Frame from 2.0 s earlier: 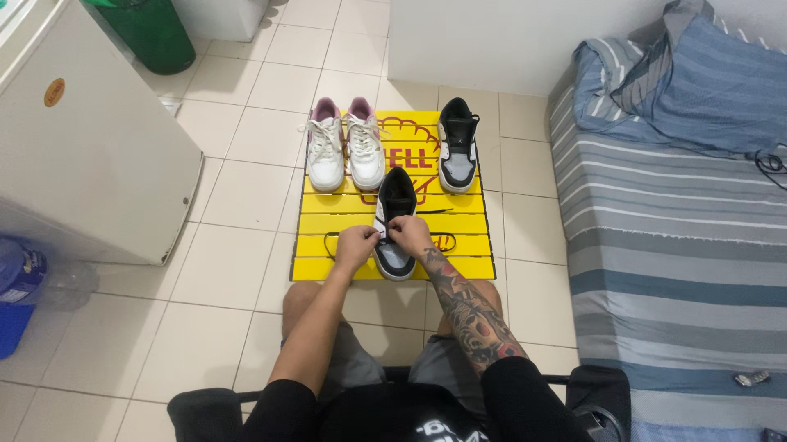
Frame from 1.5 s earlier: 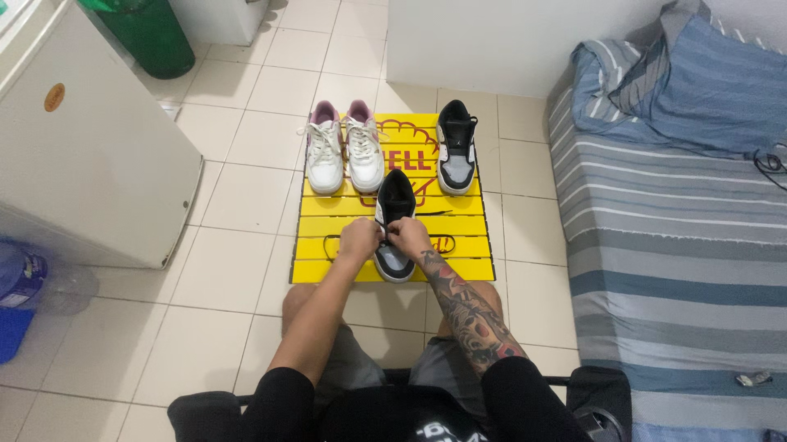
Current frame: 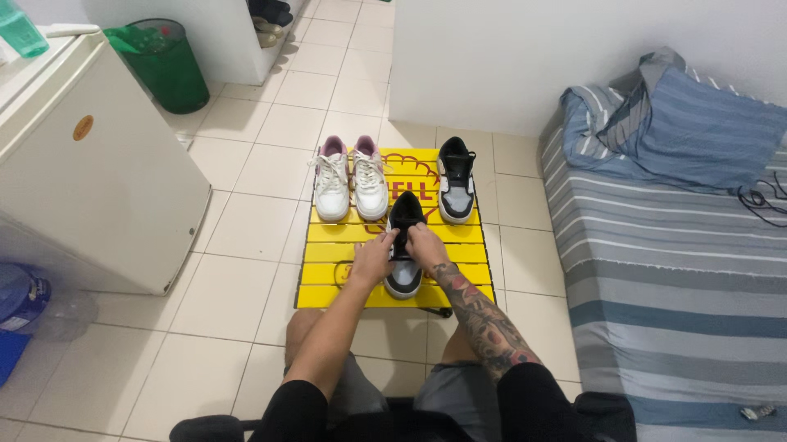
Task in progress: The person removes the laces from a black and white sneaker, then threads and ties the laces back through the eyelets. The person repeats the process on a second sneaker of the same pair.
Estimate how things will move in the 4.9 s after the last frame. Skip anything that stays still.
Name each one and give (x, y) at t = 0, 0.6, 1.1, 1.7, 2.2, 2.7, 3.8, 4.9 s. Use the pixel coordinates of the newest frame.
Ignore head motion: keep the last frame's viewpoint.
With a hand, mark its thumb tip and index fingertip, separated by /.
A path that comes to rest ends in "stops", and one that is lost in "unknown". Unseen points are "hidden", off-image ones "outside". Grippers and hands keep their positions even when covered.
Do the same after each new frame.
black shoelace: (405, 247) (426, 244) (402, 248) (406, 247) (427, 243) (421, 243) (414, 246) (421, 247)
right hand: (409, 240)/(412, 238) (486, 224)/(487, 224) (401, 245)/(397, 242) (413, 241)/(415, 240) (477, 232)/(481, 231) (426, 242)/(425, 234) (409, 249)/(412, 249) (432, 240)/(436, 241)

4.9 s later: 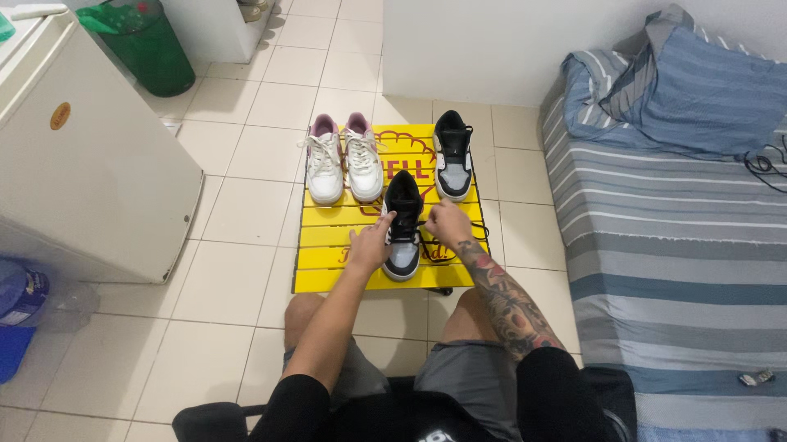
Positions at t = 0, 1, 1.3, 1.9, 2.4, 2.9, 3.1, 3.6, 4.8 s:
black shoelace: (418, 227) (411, 224) (406, 223) (399, 221) (401, 222) (406, 218) (403, 217) (404, 220) (410, 231)
left hand: (387, 250)/(392, 212) (411, 223)/(403, 218) (383, 199)/(384, 203) (327, 170)/(331, 174) (374, 213)/(368, 206) (399, 204)/(397, 210) (362, 193)/(367, 196) (360, 197)/(363, 204) (409, 228)/(410, 225)
right hand: (428, 220)/(433, 221) (415, 220)/(418, 208) (420, 233)/(425, 217) (443, 225)/(444, 222) (442, 195)/(444, 193) (448, 197)/(447, 191) (468, 195)/(468, 191) (481, 190)/(473, 203) (420, 225)/(421, 222)

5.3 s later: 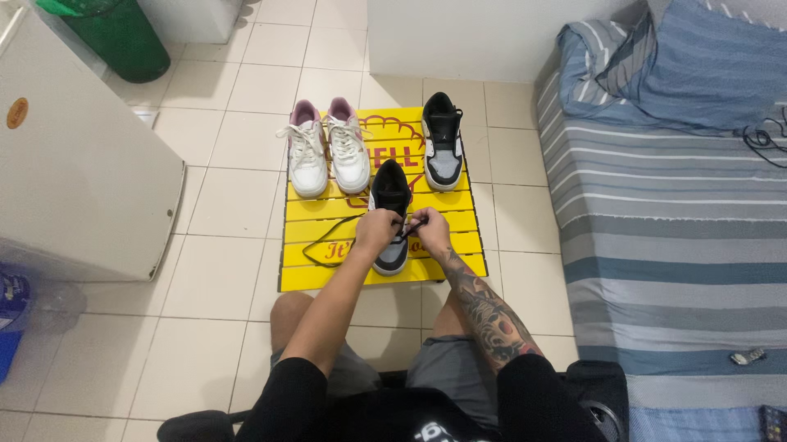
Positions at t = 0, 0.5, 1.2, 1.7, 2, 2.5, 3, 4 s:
black shoelace: (398, 227) (400, 226) (403, 225) (398, 224) (386, 218) (383, 221) (373, 217) (392, 223)
left hand: (398, 224)/(400, 219) (399, 224)/(401, 220) (402, 222)/(402, 222) (399, 221)/(392, 218) (367, 205)/(361, 203) (382, 200)/(377, 200) (337, 174)/(347, 179) (390, 222)/(393, 219)
right hand: (412, 218)/(413, 217) (410, 219)/(413, 215) (408, 219)/(411, 218) (402, 215)/(410, 218) (402, 217)/(410, 219) (411, 233)/(401, 206) (419, 229)/(403, 214) (413, 225)/(403, 215)

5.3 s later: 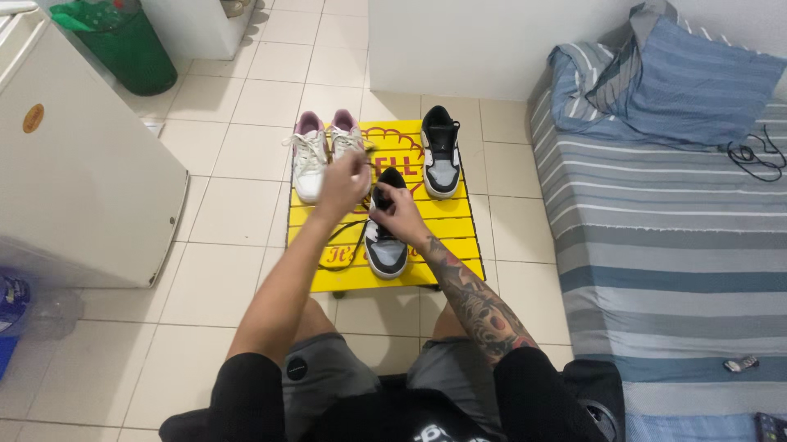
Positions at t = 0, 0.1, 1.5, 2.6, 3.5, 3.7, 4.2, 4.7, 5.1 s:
black shoelace: (375, 209) (379, 206) (395, 193) (388, 208) (388, 220) (386, 223) (384, 225) stops
left hand: (366, 167)/(361, 165) (379, 168)/(374, 164) (393, 186)/(390, 167) (307, 159)/(312, 151) (207, 184)/(204, 178) (240, 190)/(222, 173) (347, 200)/(351, 199) (372, 217)/(370, 219) (375, 218)/(372, 219)
right hand: (374, 214)/(381, 188) (375, 203)/(375, 189) (409, 167)/(403, 141) (450, 173)/(444, 171) (473, 214)/(467, 204) (458, 217)/(457, 203) (395, 216)/(389, 207) (389, 217)/(385, 212) (387, 217)/(383, 213)

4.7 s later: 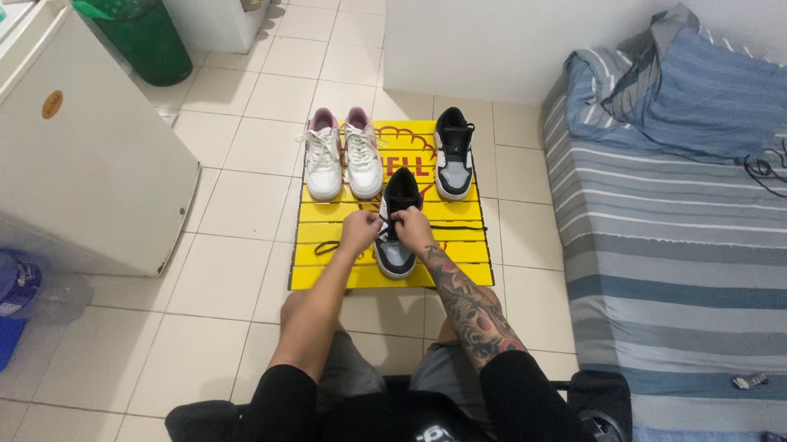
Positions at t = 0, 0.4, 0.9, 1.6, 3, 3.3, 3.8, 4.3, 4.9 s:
black shoelace: (387, 225) (388, 226) (388, 225) (390, 225) (400, 226) (417, 224) (426, 224) (412, 226) (414, 227)
left hand: (381, 222)/(379, 223) (383, 223)/(380, 223) (384, 222)/(381, 223) (383, 223)/(382, 218) (376, 237)/(389, 214) (376, 239)/(388, 216) (378, 240)/(389, 215) (384, 248)/(390, 215) (381, 242)/(389, 215)
right hand: (398, 222)/(394, 217) (396, 222)/(392, 218) (395, 224)/(392, 219) (392, 223)/(392, 219) (402, 219)/(405, 218) (447, 209)/(452, 209) (492, 223)/(496, 213) (414, 227)/(417, 219) (416, 231)/(419, 227)

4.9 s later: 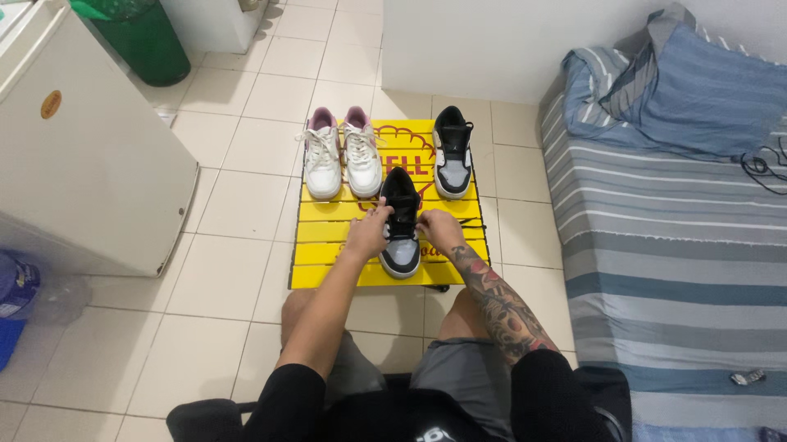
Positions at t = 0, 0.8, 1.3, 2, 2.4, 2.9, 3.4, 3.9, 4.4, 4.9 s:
black shoelace: (414, 223) (428, 224) (415, 211) (398, 220) (401, 219) (394, 216) (411, 218) (411, 228) (413, 223) (412, 222)
left hand: (381, 238)/(390, 212) (380, 240)/(389, 213) (415, 218)/(411, 202) (313, 175)/(308, 173) (353, 196)/(351, 190) (388, 173)/(388, 169) (412, 222)/(418, 216) (403, 211)/(405, 210) (413, 223)/(410, 216) (412, 224)/(410, 216)
right hand: (416, 227)/(420, 223) (481, 214)/(485, 215) (420, 194)/(421, 189) (444, 216)/(445, 215) (439, 197)/(428, 187) (412, 226)/(398, 220) (444, 185)/(432, 187) (432, 212)/(433, 213) (421, 217)/(421, 220) (422, 215)/(420, 220)

